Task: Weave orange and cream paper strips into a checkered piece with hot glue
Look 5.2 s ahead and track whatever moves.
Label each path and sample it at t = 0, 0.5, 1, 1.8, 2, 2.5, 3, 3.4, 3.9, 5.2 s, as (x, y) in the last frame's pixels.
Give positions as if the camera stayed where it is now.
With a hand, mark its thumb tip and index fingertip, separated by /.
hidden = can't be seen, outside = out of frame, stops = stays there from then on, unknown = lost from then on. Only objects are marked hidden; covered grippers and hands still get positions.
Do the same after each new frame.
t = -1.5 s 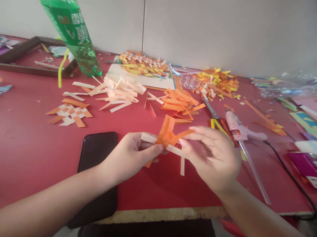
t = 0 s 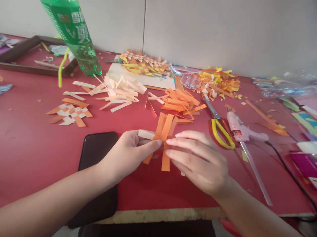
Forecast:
orange and cream paper weave: (164, 139) (161, 136) (167, 142) (163, 141) (157, 131) (164, 151) stops
cream paper strip: (183, 174) (183, 174) (183, 174) (183, 174) (183, 174) (209, 130) (182, 162) (173, 163) (174, 164) (173, 167)
left hand: (168, 145)/(171, 142) (166, 141)/(168, 142) (172, 149)/(169, 145) (167, 142)/(159, 150) (159, 131)/(154, 137) (159, 154)/(158, 133) (165, 169)/(166, 170) (161, 177)/(161, 164) (162, 176)/(165, 163) (160, 176)/(168, 159)
right hand: (176, 153)/(167, 156) (175, 156)/(166, 153) (180, 146)/(180, 146) (189, 142)/(180, 140) (181, 138)/(180, 134) (205, 124)/(206, 114) (173, 150)/(167, 146) (177, 157)/(167, 157) (176, 156)/(165, 152) (175, 160)/(165, 153)

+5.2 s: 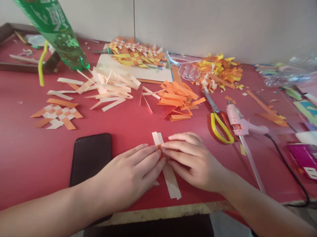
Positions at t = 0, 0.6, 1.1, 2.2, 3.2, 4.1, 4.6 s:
pink hot glue gun: (239, 124) (239, 124) (239, 124) (239, 124) (207, 143) (202, 141) hidden
left hand: (157, 175)/(165, 158) (158, 184)/(164, 157) (158, 196)/(164, 157) (166, 219)/(164, 160) (166, 222)/(163, 157) (167, 219)/(164, 157) (166, 209)/(164, 156)
right hand: (172, 159)/(161, 152) (172, 156)/(161, 149) (171, 157)/(162, 149) (235, 127)/(225, 114) (213, 150)/(221, 154) (208, 149)/(214, 149) unknown

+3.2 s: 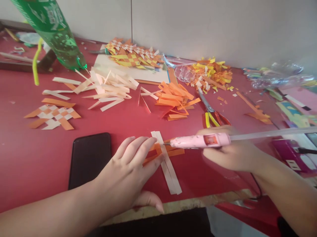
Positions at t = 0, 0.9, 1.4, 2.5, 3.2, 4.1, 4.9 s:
pink hot glue gun: (203, 140) (198, 138) hidden (225, 135) stops
left hand: (167, 216)/(162, 155) (168, 213)/(163, 155) (166, 204)/(163, 154) (161, 186)/(162, 155) (157, 181)/(162, 156) (160, 182)/(164, 154) (160, 186)/(162, 157)
right hand: (208, 146)/(216, 149) (204, 146)/(209, 145) unknown

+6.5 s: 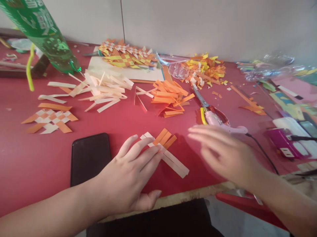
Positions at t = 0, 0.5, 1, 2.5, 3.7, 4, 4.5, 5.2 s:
pink hot glue gun: (217, 122) (225, 127) (203, 145) (198, 140) (206, 129) stops
left hand: (159, 190)/(162, 154) (141, 157)/(146, 157) (155, 171)/(155, 161) (160, 180)/(163, 155) (160, 177)/(158, 159) (160, 176)/(160, 156) (161, 176)/(163, 152) (160, 178)/(162, 153)
right hand: (210, 142)/(193, 134) (234, 132)/(226, 123) (208, 150)/(211, 153) (209, 144)/(216, 145) (214, 140)/(198, 131) (183, 153)/(166, 151) (185, 151)/(171, 151) (176, 142)/(175, 146)

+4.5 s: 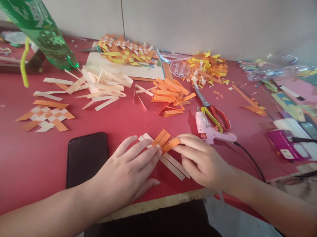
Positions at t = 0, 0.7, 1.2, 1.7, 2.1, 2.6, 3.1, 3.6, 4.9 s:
orange and cream paper weave: (159, 147) (160, 147) (159, 146) (159, 145) (159, 145) (159, 145) (159, 145) (155, 146) (156, 153)
cream paper strip: (169, 157) (169, 157) (169, 157) (169, 156) (169, 156) (168, 156) (170, 157) (165, 160) (163, 170)
folded cream paper strip: (140, 100) (140, 100) (140, 100) (140, 100) (140, 100) (140, 100) (140, 100) (140, 98) (173, 128)
left hand: (159, 177)/(162, 153) (158, 178)/(160, 153) (159, 178)/(161, 153) (160, 179)/(162, 153) (159, 176)/(160, 156) (157, 173)/(161, 154) (159, 178)/(161, 156) (159, 179)/(161, 156) (164, 191)/(157, 168)
right hand: (184, 152)/(170, 152) (175, 142)/(175, 146) (176, 142)/(174, 145) (174, 152)/(166, 154) (173, 154)/(163, 152) (171, 155)/(168, 158) (174, 146)/(163, 152) (145, 89)/(137, 90) (169, 145)/(165, 148)

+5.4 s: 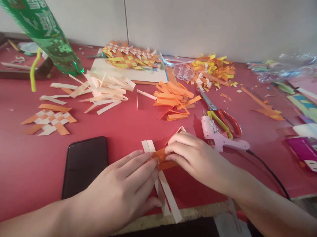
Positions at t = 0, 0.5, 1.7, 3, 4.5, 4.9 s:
folded cream paper strip: (178, 132) (178, 132) (178, 132) (178, 132) (178, 132) (172, 139)
left hand: (162, 199)/(159, 173) (161, 198)/(156, 175) (163, 199)/(154, 177) (158, 190)/(151, 179) (152, 178)/(153, 178) (153, 176)/(158, 172)
right hand: (169, 153)/(167, 158) (171, 151)/(166, 154) (169, 155)/(166, 156) (167, 168)/(161, 169) (169, 163)/(161, 164) (178, 138)/(173, 141)

